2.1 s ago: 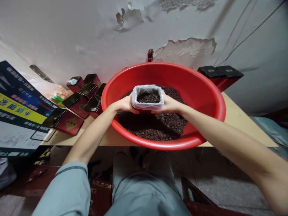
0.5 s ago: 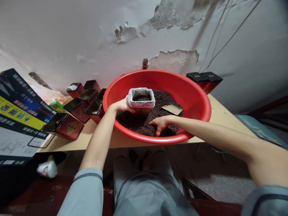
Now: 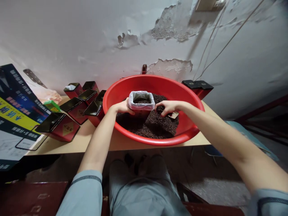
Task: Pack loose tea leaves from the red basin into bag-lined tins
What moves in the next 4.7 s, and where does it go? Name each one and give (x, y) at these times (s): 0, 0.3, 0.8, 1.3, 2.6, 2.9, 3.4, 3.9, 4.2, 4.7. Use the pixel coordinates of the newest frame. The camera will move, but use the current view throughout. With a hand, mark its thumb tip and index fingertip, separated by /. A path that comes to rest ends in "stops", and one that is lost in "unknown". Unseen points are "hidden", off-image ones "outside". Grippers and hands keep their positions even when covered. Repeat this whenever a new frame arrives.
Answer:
right hand: (161, 117)/(154, 112) (153, 97)/(150, 92) (138, 98)/(134, 94) (148, 101)/(139, 104) (157, 140)/(149, 128) (158, 136)/(149, 129) (163, 111)/(159, 107) (137, 99)/(137, 93) (143, 97)/(139, 97) (140, 100)/(134, 102)

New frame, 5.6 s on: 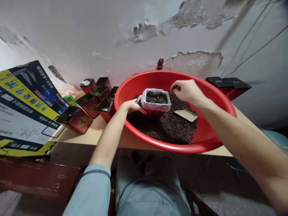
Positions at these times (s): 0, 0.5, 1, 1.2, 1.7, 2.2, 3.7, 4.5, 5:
red tea tin: (156, 107) (155, 108) (155, 107) (154, 108) (155, 107) (153, 107) (154, 105) (156, 112) (160, 115)
left hand: (145, 114)/(149, 97) (145, 114)/(148, 98) (145, 114)/(147, 98) (145, 114)/(147, 98) (145, 114)/(147, 97) (146, 114)/(149, 97) (146, 114)/(147, 97) (135, 113)/(136, 110) (151, 100)/(146, 96)
right hand: (173, 94)/(166, 94) (160, 143)/(160, 127) unknown

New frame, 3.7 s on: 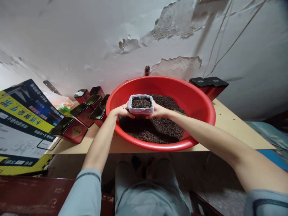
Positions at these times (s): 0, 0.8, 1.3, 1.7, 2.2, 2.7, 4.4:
red tea tin: (141, 110) (144, 116) (145, 118) (145, 118) (145, 118) (145, 118) (152, 120)
clear plastic liner bag: (141, 104) (143, 107) (144, 106) (144, 103) (146, 100) (145, 99) (151, 106)
left hand: (135, 119)/(137, 103) (127, 118)/(128, 115) (137, 106)/(134, 102) (132, 101)/(135, 101) (130, 99)/(132, 97) (129, 102)/(128, 94) (152, 123)/(150, 95)
right hand: (145, 119)/(142, 98) (150, 122)/(144, 102) (149, 104)/(152, 102) (154, 100)/(149, 94) (162, 97)/(157, 95) (161, 109)/(157, 93) (143, 87)/(148, 100)

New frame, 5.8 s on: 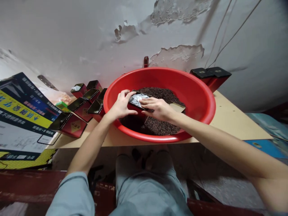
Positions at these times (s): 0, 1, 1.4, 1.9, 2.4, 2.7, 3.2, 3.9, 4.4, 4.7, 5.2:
red tea tin: (140, 108) (145, 107) (145, 108) (145, 106) (141, 107) (141, 106) (143, 106) (206, 61) (220, 92) (215, 87) (214, 88)
black tin lid with gold underside: (178, 107) (169, 105) (161, 102) (155, 83) (141, 98) (140, 98) (143, 98) (240, 43) (220, 79) (214, 77) (216, 82)
clear plastic liner bag: (140, 100) (146, 97) (146, 97) (147, 97) hidden hidden hidden hidden hidden hidden hidden
left hand: (138, 114)/(137, 96) (143, 108)/(143, 99) (143, 108)/(144, 99) (143, 108)/(144, 99) (142, 109)/(135, 87) (136, 95)/(136, 87) (137, 97)/(138, 90) (136, 103)/(133, 99) (134, 115)/(132, 115) (134, 115)/(133, 114) (121, 99)/(123, 98)
right hand: (142, 111)/(139, 109) (173, 109)/(175, 100) (164, 101)/(164, 102) (160, 90)/(156, 83) (141, 106)/(139, 94) (141, 107)/(135, 95) (138, 96)/(136, 83) (208, 66)/(250, 13) (209, 86)/(222, 78) (203, 82)/(217, 75) (155, 101)/(152, 95)

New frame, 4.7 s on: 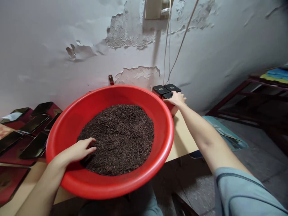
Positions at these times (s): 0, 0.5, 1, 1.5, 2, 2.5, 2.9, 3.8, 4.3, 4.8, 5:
red tea tin: (36, 150) (36, 150) (37, 162) (39, 151) (116, 119) (102, 113) (104, 117) (106, 119) (103, 121) (106, 118) (105, 117)
black tin lid with gold underside: (169, 95) (171, 101) stops
black tin lid with gold underside: (34, 146) (34, 146) (32, 152) (43, 136) (118, 112) (125, 101) (124, 132) stops
clear plastic liner bag: hidden hidden hidden hidden hidden (102, 111) (105, 115) (108, 113) (104, 121) (106, 113) (106, 112)
left hand: (95, 148)/(96, 145) (72, 132)/(78, 129) (38, 166)/(29, 167) (27, 178)/(27, 175) (104, 125)/(105, 124) (98, 121)/(92, 104) (96, 124)/(98, 110) (97, 118)/(98, 115) (100, 116)/(98, 118) (104, 122)/(102, 115) (102, 123)/(100, 115)
right hand: (162, 100)/(171, 93) (120, 125)/(118, 117) (111, 149)/(108, 145) (40, 183)/(32, 169) (111, 130)/(106, 119) (122, 100)/(123, 98) (107, 105)/(107, 105) (109, 109)/(108, 104) (111, 129)/(113, 127) (108, 109)/(110, 107) (110, 111)/(104, 106)

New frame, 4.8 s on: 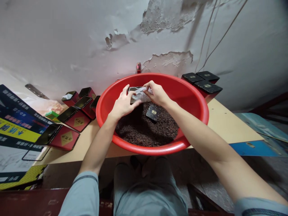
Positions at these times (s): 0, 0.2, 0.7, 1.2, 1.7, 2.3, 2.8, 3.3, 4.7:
red tea tin: (139, 100) (137, 99) (142, 110) (141, 123) (141, 123) (141, 125) (142, 128) (142, 127) (134, 117)
clear plastic liner bag: (140, 95) (139, 94) (142, 103) (142, 103) (144, 104) (141, 116) (142, 121) (141, 122) (134, 110)
left hand: (137, 103)/(135, 96) (134, 104)/(133, 97) (133, 117)/(132, 99) (131, 96)/(131, 100) (138, 107)/(136, 104) (134, 125)/(131, 119) (132, 138)/(130, 133) (125, 142)/(124, 136) (117, 111)/(122, 104)
right hand: (143, 91)/(144, 89) (143, 93)/(138, 89) (147, 102)/(138, 97) (140, 98)/(143, 99) (151, 111)/(158, 108) (147, 125)/(150, 119) (150, 131)/(152, 130) unknown

